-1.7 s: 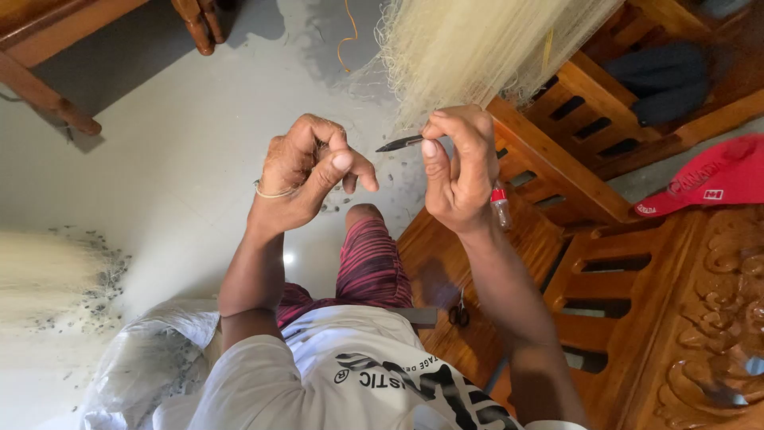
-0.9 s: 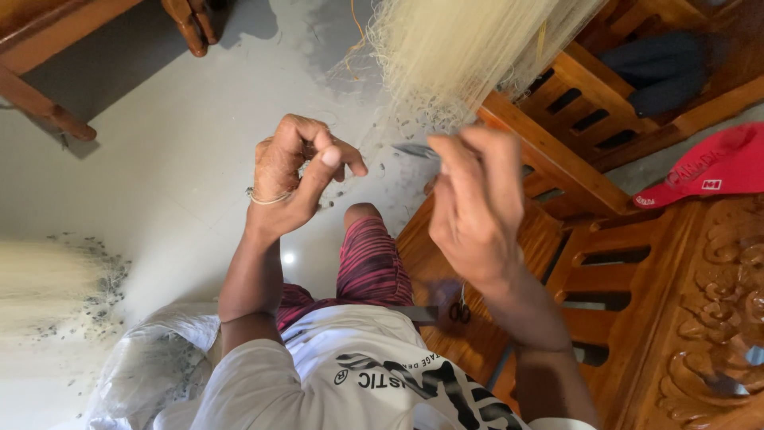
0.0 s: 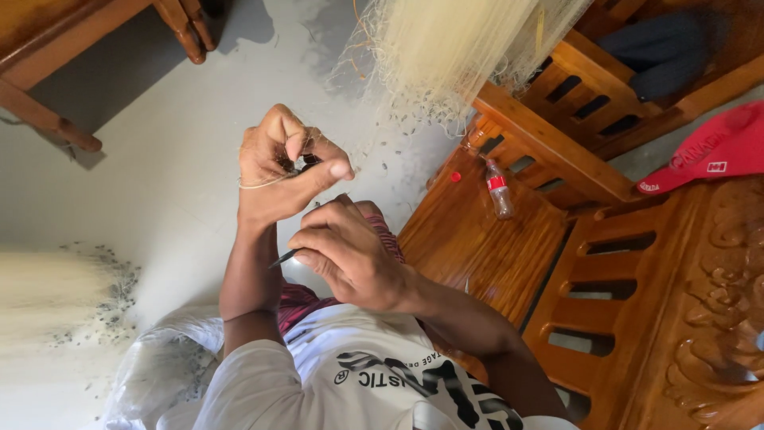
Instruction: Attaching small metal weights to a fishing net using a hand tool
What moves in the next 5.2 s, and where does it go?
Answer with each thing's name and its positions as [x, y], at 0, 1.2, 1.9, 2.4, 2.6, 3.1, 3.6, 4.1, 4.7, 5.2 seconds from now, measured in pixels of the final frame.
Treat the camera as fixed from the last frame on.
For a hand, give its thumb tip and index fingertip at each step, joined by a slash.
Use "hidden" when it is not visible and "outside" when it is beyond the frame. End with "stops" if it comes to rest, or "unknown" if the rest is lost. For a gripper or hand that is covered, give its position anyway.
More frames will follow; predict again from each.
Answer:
black netting needle: [290, 254] [383, 137] [427, 237] [465, 278] [473, 286] [413, 180] [394, 223] [421, 231] [358, 233] [446, 186]
pale fishing net with small weights: [454, 54] [441, 54] [439, 47] [436, 43] [429, 49] [420, 51] [411, 59] [405, 60] [450, 54] [442, 55]
left hand: [354, 166]/[299, 160] [331, 145]/[279, 178] [293, 126]/[269, 156] [277, 132]/[254, 159] [290, 145]/[263, 169] [303, 157]/[277, 183] [314, 168]/[280, 195] [322, 183]/[281, 208] [362, 204]/[309, 202] [349, 171]/[296, 197]
right hand: [301, 251]/[289, 244] [395, 136]/[383, 132] [439, 233]/[421, 221] [455, 293]/[449, 286] [468, 303]/[471, 296] [404, 198]/[392, 182] [368, 220]/[365, 206] [391, 230]/[387, 229] [346, 225]/[341, 199] [438, 191]/[435, 161]

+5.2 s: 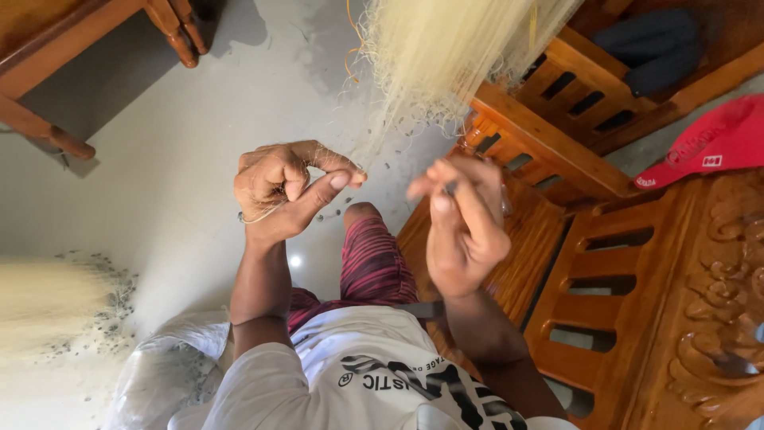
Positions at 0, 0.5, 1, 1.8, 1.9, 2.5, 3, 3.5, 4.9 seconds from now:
black netting needle: [450, 189] hidden hidden [358, 166] [362, 164] [339, 190] [366, 168] [352, 166] [321, 189]
pale fishing net with small weights: [444, 57] [459, 48] [467, 51] [435, 47] [431, 47] [440, 45] [433, 47] [422, 50] [430, 54]
left hand: [353, 176]/[300, 203] [336, 157]/[291, 176] [311, 138]/[278, 183] [321, 162]/[288, 204] [318, 165]/[288, 206] [339, 160]/[298, 200] [316, 162]/[281, 205] [316, 164]/[281, 206] [329, 162]/[286, 199]
right hand: [442, 193]/[439, 163] [379, 376]/[339, 335] [301, 281]/[296, 305] [379, 166]/[358, 161] [380, 163]/[362, 156] [328, 232]/[323, 221] [381, 167]/[358, 163] [369, 164]/[348, 159] [334, 195]/[321, 175]

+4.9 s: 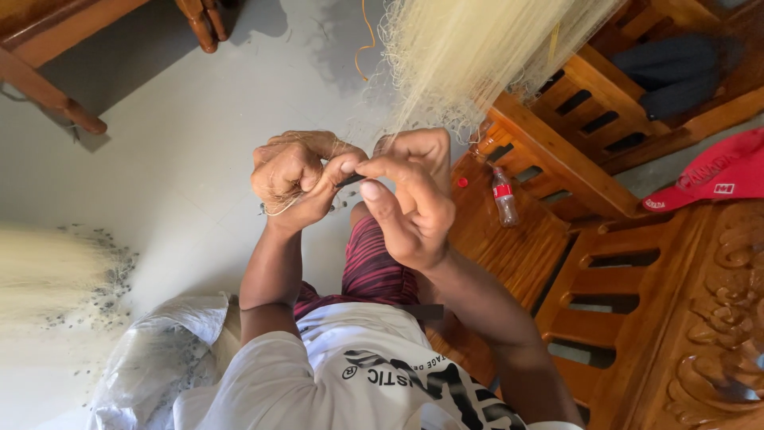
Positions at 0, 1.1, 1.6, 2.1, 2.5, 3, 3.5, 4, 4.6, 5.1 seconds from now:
black netting needle: [355, 179] [402, 189] [402, 230] [465, 210] [510, 181] [427, 166] [388, 164] [359, 162] [369, 251] [398, 233]
pale fishing net with small weights: [472, 57] [467, 47] [458, 46] [462, 47] [478, 30] outside outside outside [549, 39] [563, 32]
left hand: [360, 155]/[313, 188] [357, 166]/[299, 194] [352, 160]/[293, 195] [346, 163]/[286, 191] [349, 179]/[284, 209] [256, 123]/[244, 139] [317, 92]/[326, 99] [357, 131]/[355, 110] [320, 60]/[370, 91] [213, 101]/[324, 105]
right hand: [367, 186]/[356, 166] [376, 189]/[364, 183] [368, 230]/[361, 223] [442, 228]/[432, 225] [473, 201]/[472, 197] [408, 171]/[394, 159] [377, 160]/[378, 144] [351, 160]/[353, 148] [366, 231]/[359, 235] [385, 236]/[373, 219]

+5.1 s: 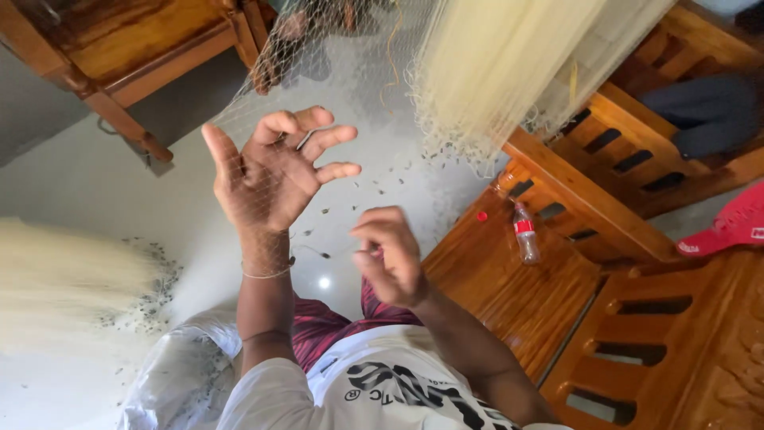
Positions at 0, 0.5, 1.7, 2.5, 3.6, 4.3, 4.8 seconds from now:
black netting needle: [375, 251] [392, 137] [366, 125] [328, 152] [348, 222] [246, 249] [224, 273]
pale fishing net with small weights: [507, 72] [473, 54] [502, 33] [482, 54] [477, 57] [503, 66] [524, 71]
left hand: [210, 129]/[296, 133] [175, 123]/[262, 149] [203, 116]/[308, 153] [210, 114]/[315, 149] [196, 117]/[297, 145] [317, 166]/[329, 158] [341, 181]/[359, 181]
right hand: [362, 253]/[353, 236] [398, 135]/[378, 128] [387, 106]/[373, 126] [322, 141]/[326, 138] [365, 212]/[357, 212] [257, 247]/[249, 240] [244, 259]/[223, 269]

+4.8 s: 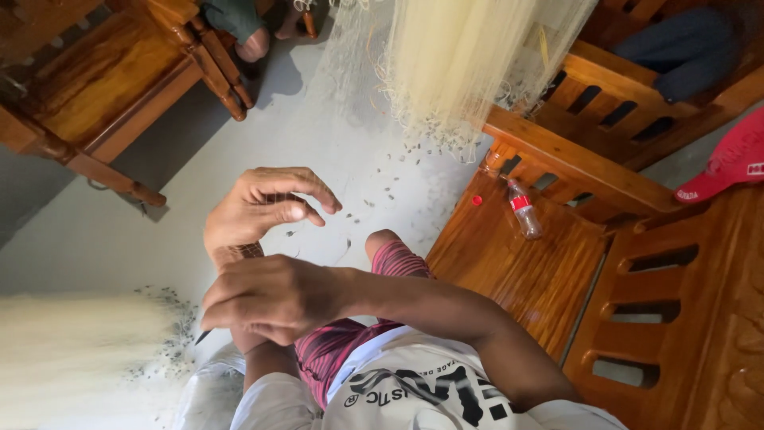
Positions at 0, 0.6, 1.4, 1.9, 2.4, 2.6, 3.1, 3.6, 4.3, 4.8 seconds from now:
black netting needle: [205, 333] [266, 255] [331, 172] [332, 173] [314, 169] [397, 208] [363, 183] [384, 181] [386, 231] [409, 212]
pale fishing net with small weights: [466, 66] [456, 68] [438, 66] [434, 71] [440, 71] [433, 71] [435, 75] [433, 74] [424, 74] [417, 73]
left hand: [310, 211]/[330, 205] [285, 204]/[290, 204] [290, 197]/[295, 199] [290, 197]/[294, 199] [315, 193]/[316, 196] [243, 179]/[301, 192] [235, 178]/[311, 179] [240, 179]/[318, 177] [242, 187]/[321, 195] [236, 192]/[320, 202]
right hand: [223, 315]/[204, 329] [362, 254]/[338, 240] [338, 174]/[334, 165] [340, 176]/[336, 170] [313, 169]/[304, 155] [401, 231]/[386, 214] [336, 186]/[333, 182] [366, 192]/[355, 194] [367, 242]/[360, 241] [387, 231]/[383, 226]

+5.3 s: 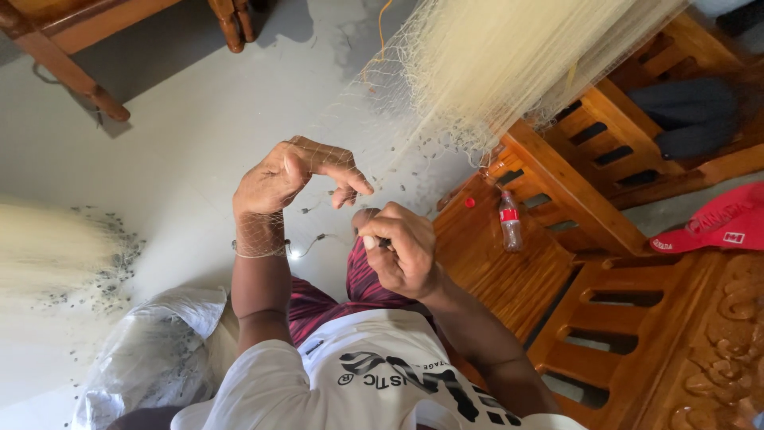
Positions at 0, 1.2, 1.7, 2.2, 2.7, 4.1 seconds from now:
black netting needle: [384, 242] [333, 225] hidden hidden hidden [511, 162]
pale fishing net with small weights: [513, 66] [524, 68] [548, 59] [564, 60] [609, 55] [550, 39]
left hand: [289, 158]/[368, 189] [250, 103]/[317, 132] [258, 46]/[252, 21] [166, 1]/outside [279, 193]/[259, 52] [397, 98]/[442, 130]
right hand: [368, 238]/[359, 231] [310, 223]/[319, 208] [202, 209]/[195, 212] [205, 217]/[198, 224] [310, 122]/[303, 126] [492, 157]/[498, 144]

